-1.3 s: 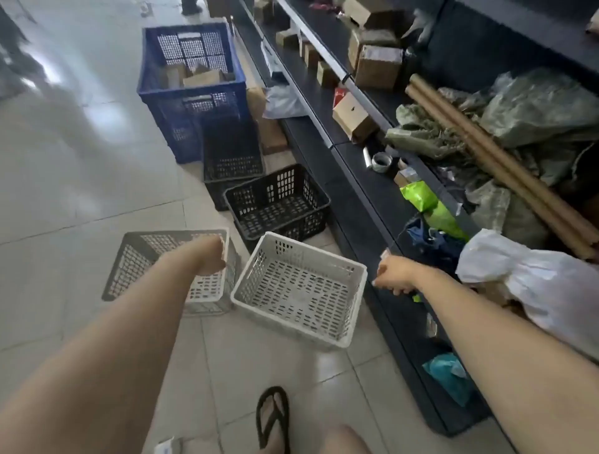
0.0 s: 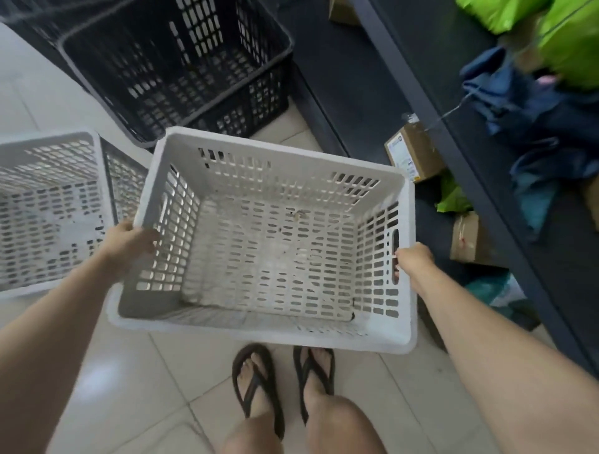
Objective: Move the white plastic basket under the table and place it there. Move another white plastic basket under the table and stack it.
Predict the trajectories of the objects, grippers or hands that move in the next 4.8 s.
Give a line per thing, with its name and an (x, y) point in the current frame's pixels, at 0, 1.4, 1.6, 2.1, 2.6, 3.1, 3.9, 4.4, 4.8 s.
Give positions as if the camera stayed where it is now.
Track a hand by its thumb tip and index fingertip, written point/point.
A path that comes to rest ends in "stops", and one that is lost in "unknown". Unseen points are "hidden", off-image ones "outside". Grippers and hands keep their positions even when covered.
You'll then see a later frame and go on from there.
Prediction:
white plastic basket: (271, 246) outside outside outside outside outside outside stops
left hand: (152, 239)/(154, 241) outside outside outside outside outside outside outside unknown
right hand: (404, 259)/(397, 255) outside outside outside outside outside outside outside outside

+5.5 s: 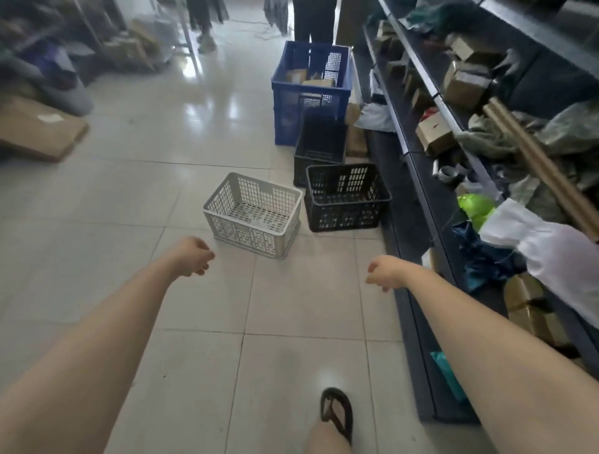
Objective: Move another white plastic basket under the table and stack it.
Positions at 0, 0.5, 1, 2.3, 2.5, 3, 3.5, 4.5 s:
white plastic basket: (254, 215) (254, 215) (254, 215) (271, 169) (287, 166) (337, 276) outside outside
left hand: (211, 255)/(211, 258) (191, 157)/(195, 161) (190, 150)/(191, 153) (223, 140)/(219, 139) (245, 126)/(239, 128) (315, 194)/(309, 192) (443, 385)/(434, 376) outside
right hand: (366, 279)/(371, 277) (308, 181)/(313, 185) (285, 168)/(287, 171) (322, 181)/(322, 174) (338, 194)/(338, 185) (356, 411)/(371, 407) outside outside

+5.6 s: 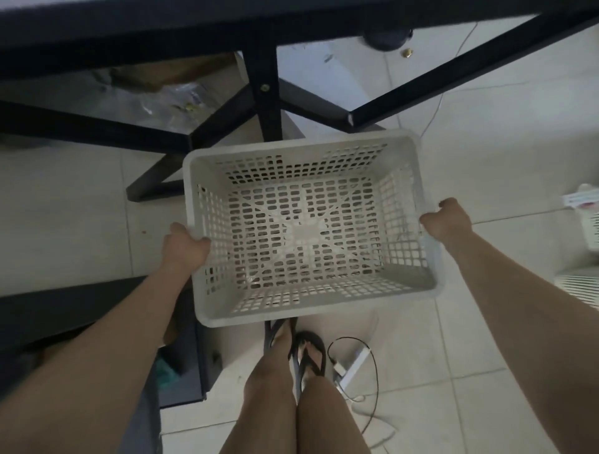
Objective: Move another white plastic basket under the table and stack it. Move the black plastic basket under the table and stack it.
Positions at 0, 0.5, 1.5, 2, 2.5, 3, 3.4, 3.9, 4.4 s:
white plastic basket: (309, 228) (310, 241) stops
left hand: (207, 236)/(188, 229) (110, 374)/(116, 358) unknown
right hand: (427, 219)/(442, 208) (383, 288)/(396, 303) outside outside outside outside outside outside outside

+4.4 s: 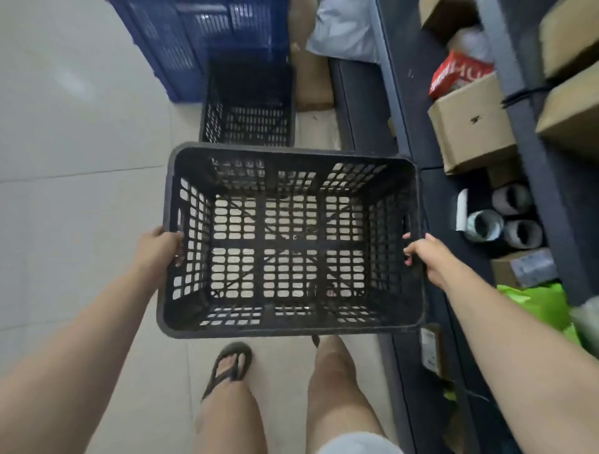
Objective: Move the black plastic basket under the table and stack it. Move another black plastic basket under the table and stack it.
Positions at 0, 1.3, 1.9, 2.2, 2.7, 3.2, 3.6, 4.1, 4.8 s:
black plastic basket: (292, 243) outside outside outside outside outside outside hidden hidden
left hand: (180, 241)/(183, 232) outside outside outside outside outside outside outside outside
right hand: (407, 254)/(402, 241) outside unknown

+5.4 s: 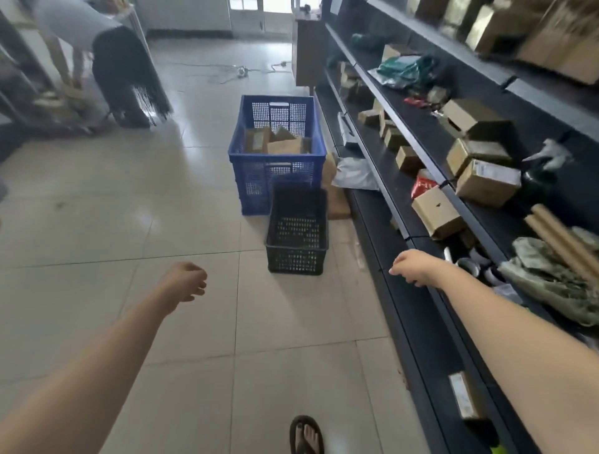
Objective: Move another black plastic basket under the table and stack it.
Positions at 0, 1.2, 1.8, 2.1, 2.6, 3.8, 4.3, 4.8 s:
black plastic basket: (298, 229) (298, 229) (298, 228) (309, 223) (335, 226) outside hidden hidden
left hand: (202, 275)/(207, 277) (262, 214)/(257, 216) (268, 234)/(272, 231) (274, 212)/(276, 213) (310, 201)/(311, 201) outside outside unknown
right hand: (391, 272)/(393, 273) (333, 210)/(336, 212) (330, 230)/(326, 228) (347, 211)/(345, 208) (374, 211)/(375, 226) unknown

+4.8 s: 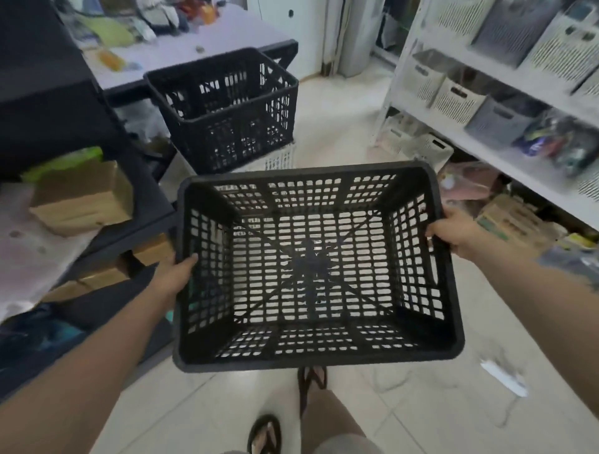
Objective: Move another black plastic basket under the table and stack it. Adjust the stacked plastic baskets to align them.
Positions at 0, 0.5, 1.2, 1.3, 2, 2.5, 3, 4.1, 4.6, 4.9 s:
white plastic basket: (257, 164) (257, 164) (257, 164) (257, 164) (257, 164) (257, 164) (257, 164) (259, 175) stops
black plastic basket: (227, 110) (227, 110) (227, 110) (227, 110) (227, 110) (250, 111) (253, 116) (246, 143) (245, 144) (241, 135)
black plastic basket: (314, 267) (331, 128) (230, 5) (219, 5) (218, 16) (213, 30) (222, 32) (213, 72) (211, 71) (218, 72)
left hand: (197, 251)/(192, 252) (226, 96)/(225, 112) outside outside (155, 61)/(156, 46) (211, 119)/(168, 97) (211, 121)/(180, 101) (231, 176)/(205, 168) (229, 177)/(199, 165) (233, 178)/(215, 154)
right hand: (427, 237)/(417, 217) (426, 88)/(422, 85) outside outside (305, 43)/(297, 43) (288, 91)/(290, 66) (291, 96)/(299, 73) (285, 148)/(286, 131) (287, 155)/(288, 134) (285, 155)/(288, 133)

